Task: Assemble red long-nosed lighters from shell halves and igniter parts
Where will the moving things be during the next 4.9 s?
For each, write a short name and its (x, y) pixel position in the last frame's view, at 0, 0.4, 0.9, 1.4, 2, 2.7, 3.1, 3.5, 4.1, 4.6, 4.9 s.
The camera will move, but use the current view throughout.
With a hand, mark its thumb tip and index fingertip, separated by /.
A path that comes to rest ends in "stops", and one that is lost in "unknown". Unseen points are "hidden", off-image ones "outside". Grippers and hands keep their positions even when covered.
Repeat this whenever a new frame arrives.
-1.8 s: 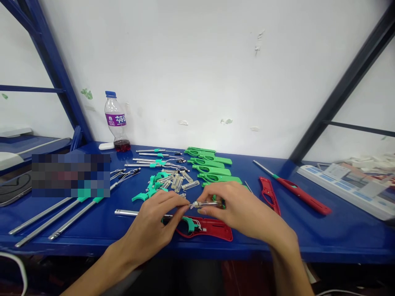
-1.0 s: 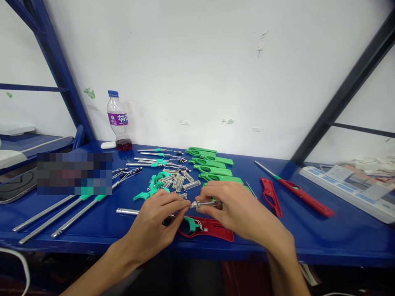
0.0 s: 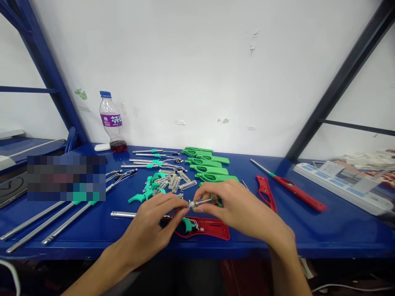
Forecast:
red lighter body with long metal nozzle: (196, 227) (196, 227) (196, 227) (198, 228) (197, 226) (197, 226) (197, 228) (198, 227) (196, 225) (197, 214) (196, 214)
small clear gas tank with valve: (203, 201) (207, 200) (211, 215) (211, 221) (209, 223) (209, 223) (209, 224) (209, 224) (206, 222) (212, 211) (212, 211)
left hand: (184, 207)/(190, 209) (184, 208)/(193, 206) (183, 209)/(194, 214) (184, 224)/(193, 222) (184, 233)/(191, 225) (184, 232)/(193, 226) (184, 231)/(200, 221) (186, 231)/(198, 223) (186, 229)/(199, 226) (187, 219)/(200, 214) (187, 218)/(200, 210)
right hand: (195, 207)/(196, 206) (199, 202)/(202, 208) (205, 218)/(210, 219) (208, 224)/(212, 224) (209, 223)/(210, 227) (216, 221)/(209, 227) (215, 225)/(208, 228) (215, 223)/(208, 225) (209, 220)/(206, 221) (276, 183)/(276, 191) (262, 186)/(272, 197)

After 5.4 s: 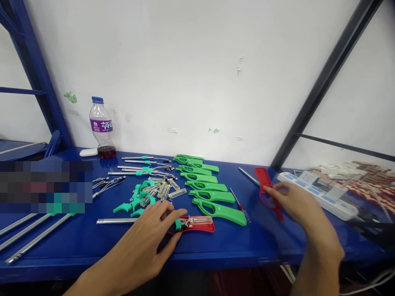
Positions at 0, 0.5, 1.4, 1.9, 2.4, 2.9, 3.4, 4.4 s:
red shell cover half: (268, 192) (258, 170) (195, 232) (189, 214) (190, 218) (189, 222) (187, 223) (188, 229)
left hand: (174, 230)/(188, 213) (160, 211)/(176, 203) (163, 224)/(176, 216) (160, 210)/(173, 210) (165, 216)/(173, 217) (161, 217)/(169, 217) (158, 218)/(166, 220) (158, 223)/(166, 226)
right hand: (264, 186)/(269, 192) (253, 173)/(241, 177) (198, 214)/(205, 236) (194, 215)/(193, 217) (193, 219)/(191, 221) (196, 234)/(194, 218) (195, 236)/(191, 218) (201, 243)/(197, 227)

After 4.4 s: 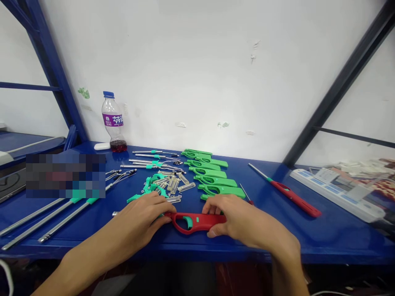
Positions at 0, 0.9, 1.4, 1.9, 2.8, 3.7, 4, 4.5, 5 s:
left hand: (168, 214)/(176, 217) (165, 219)/(171, 225) (165, 219)/(173, 225) (166, 218)/(173, 222) (170, 217)/(173, 229) (168, 229)/(174, 221) (164, 224)/(169, 221) (177, 219)/(187, 220) (181, 220)/(189, 220)
right hand: (211, 235)/(207, 219) (213, 239)/(209, 224) (213, 240)/(213, 223) (212, 238)/(214, 223) (213, 235)/(215, 227) (212, 239)/(213, 222) (208, 240)/(215, 234) (192, 229)/(209, 236) (197, 228)/(218, 238)

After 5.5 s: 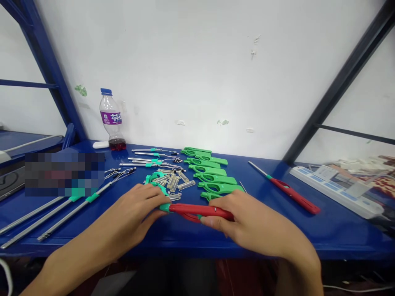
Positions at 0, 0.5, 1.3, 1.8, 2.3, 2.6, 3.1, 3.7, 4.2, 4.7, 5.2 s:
red lighter body with long metal nozzle: (193, 211) (201, 212) (199, 210) (184, 209) (170, 192) (193, 164) (219, 153) (216, 159) (215, 157) (213, 156) (220, 157)
red shell cover half: (199, 209) (206, 210) (205, 211) (190, 209) (176, 195) (197, 167) (222, 158) (220, 164) (219, 162) (217, 162) (224, 162)
left hand: (163, 206)/(170, 210) (166, 207)/(177, 209) (164, 202)/(176, 195) (157, 206)/(185, 176) (145, 205)/(174, 167) (151, 194)/(165, 161) (160, 193)/(178, 171) (165, 199)/(181, 182) (164, 199)/(180, 184) (163, 197)/(180, 189) (163, 196)/(175, 199)
right hand: (202, 218)/(227, 231) (204, 215)/(212, 219) (193, 196)/(210, 221) (184, 178)/(176, 192) (172, 187)/(152, 174) (192, 170)/(198, 154) (212, 160)/(225, 169) (208, 171)/(227, 173) (207, 168)/(228, 175) (209, 166)/(226, 167) (218, 171)/(237, 170)

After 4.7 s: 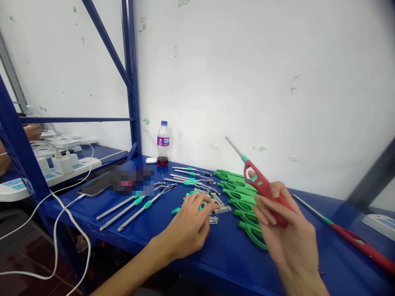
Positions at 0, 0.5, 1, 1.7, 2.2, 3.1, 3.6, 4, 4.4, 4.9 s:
red lighter body with long metal nozzle: (261, 186) (269, 188) (236, 199) (234, 214) (242, 220) (203, 191) (222, 215) (226, 215) (228, 217) (228, 228)
red shell cover half: (266, 192) (274, 194) (241, 202) (240, 213) (249, 220) (211, 189) (229, 214) (232, 214) (234, 216) (235, 233)
left hand: (206, 216)/(221, 211) (206, 215)/(217, 220) (198, 204)/(208, 189) (213, 211)/(214, 202) (218, 222)/(222, 206) (180, 194)/(187, 187) (197, 212)/(206, 215) (201, 209)/(211, 207) (202, 210)/(211, 205) (213, 224)/(219, 222)
right hand: (258, 196)/(276, 199) (269, 201)/(288, 204) (245, 202)/(246, 210) (246, 192)/(242, 194) (273, 189)/(268, 193) (262, 197)/(264, 210) (238, 212)/(238, 208) (237, 219)/(227, 204) (240, 221)/(230, 208) (246, 208)/(250, 236)

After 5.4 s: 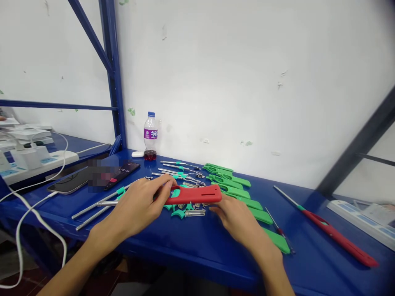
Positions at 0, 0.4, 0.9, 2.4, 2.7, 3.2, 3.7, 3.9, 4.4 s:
red lighter body with long metal nozzle: (187, 196) (189, 203) (190, 209) (196, 225) (201, 227) stops
tiny metal screw: hidden hidden hidden (212, 204) (205, 203) (203, 205) (206, 210) (206, 210) (203, 208)
left hand: (172, 182)/(175, 191) (174, 187)/(175, 198) (176, 191)/(178, 202) (188, 227)/(177, 223) (197, 210)/(203, 213) (202, 207)/(206, 210) (204, 209)/(206, 213) (209, 212)/(202, 215) (206, 204)/(197, 209)
right hand: (216, 206)/(203, 203) (213, 205)/(208, 211) (218, 206)/(213, 216) (217, 202)/(214, 209) (215, 202)/(209, 207) (208, 205)/(204, 211) (208, 209)/(205, 217) (207, 209)/(205, 219) (206, 209)/(205, 221)

